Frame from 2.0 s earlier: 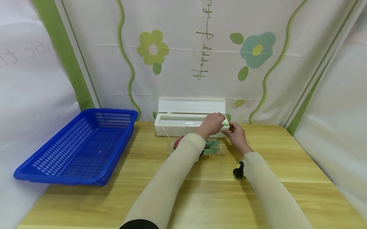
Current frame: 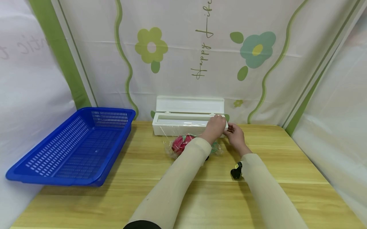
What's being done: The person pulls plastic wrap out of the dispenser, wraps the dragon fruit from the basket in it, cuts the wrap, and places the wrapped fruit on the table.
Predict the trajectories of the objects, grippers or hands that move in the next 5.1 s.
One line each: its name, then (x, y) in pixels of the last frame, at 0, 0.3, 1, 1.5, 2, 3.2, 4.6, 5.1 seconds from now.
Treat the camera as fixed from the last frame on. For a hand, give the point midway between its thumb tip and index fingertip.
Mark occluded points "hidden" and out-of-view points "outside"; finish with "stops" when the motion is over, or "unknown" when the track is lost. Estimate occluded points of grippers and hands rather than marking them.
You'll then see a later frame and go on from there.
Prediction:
left hand: (223, 126) (223, 126) (222, 126) (221, 126) (219, 125) (210, 125) (186, 124) (178, 123)

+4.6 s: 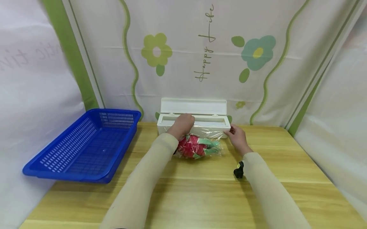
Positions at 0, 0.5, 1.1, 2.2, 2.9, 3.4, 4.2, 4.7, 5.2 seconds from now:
left hand: (189, 125) (182, 123) (176, 123) (163, 123) (158, 122) (156, 122) (156, 123) (162, 122) (166, 127)
right hand: (227, 128) (227, 128) (227, 128) (227, 128) (227, 128) (228, 128) (230, 128) (233, 124) (222, 126)

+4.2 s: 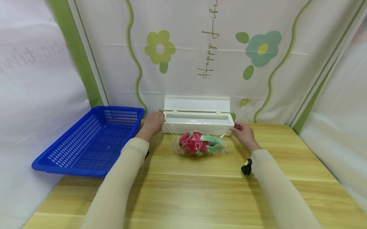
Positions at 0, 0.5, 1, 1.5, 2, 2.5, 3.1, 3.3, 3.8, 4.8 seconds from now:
clear plastic wrap sheet: (200, 135) (200, 135) (200, 135) (200, 137) (199, 138) (199, 138) (199, 138) (199, 138) (199, 140) (198, 142)
left hand: (159, 120) (165, 120) (169, 124) (170, 124) (169, 123) (168, 122) (167, 126) (167, 126) (165, 132) (171, 141)
right hand: (233, 126) (237, 121) (226, 123) (220, 125) (220, 125) (220, 126) (221, 128) (221, 129) (222, 135) (221, 147)

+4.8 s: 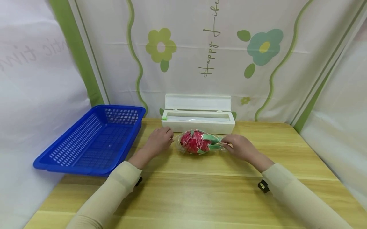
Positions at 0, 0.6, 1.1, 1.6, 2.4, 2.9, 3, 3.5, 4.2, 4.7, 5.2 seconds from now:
pink dragon fruit with green tips: (200, 142) (200, 142) (199, 142) (198, 142) (196, 144) (194, 146) (194, 147) (197, 147) stops
clear plastic wrap sheet: (200, 141) (199, 142) (199, 142) (199, 142) (196, 143) (194, 146) (194, 146) (196, 146) stops
left hand: (172, 140) (182, 143) (183, 144) (183, 144) (174, 144) (172, 146) (172, 146) (176, 141) (183, 141) (183, 137) (181, 140)
right hand: (223, 146) (216, 142) (212, 145) (212, 143) (211, 143) (209, 147) (209, 147) (210, 148) (212, 148) (216, 152) (219, 150)

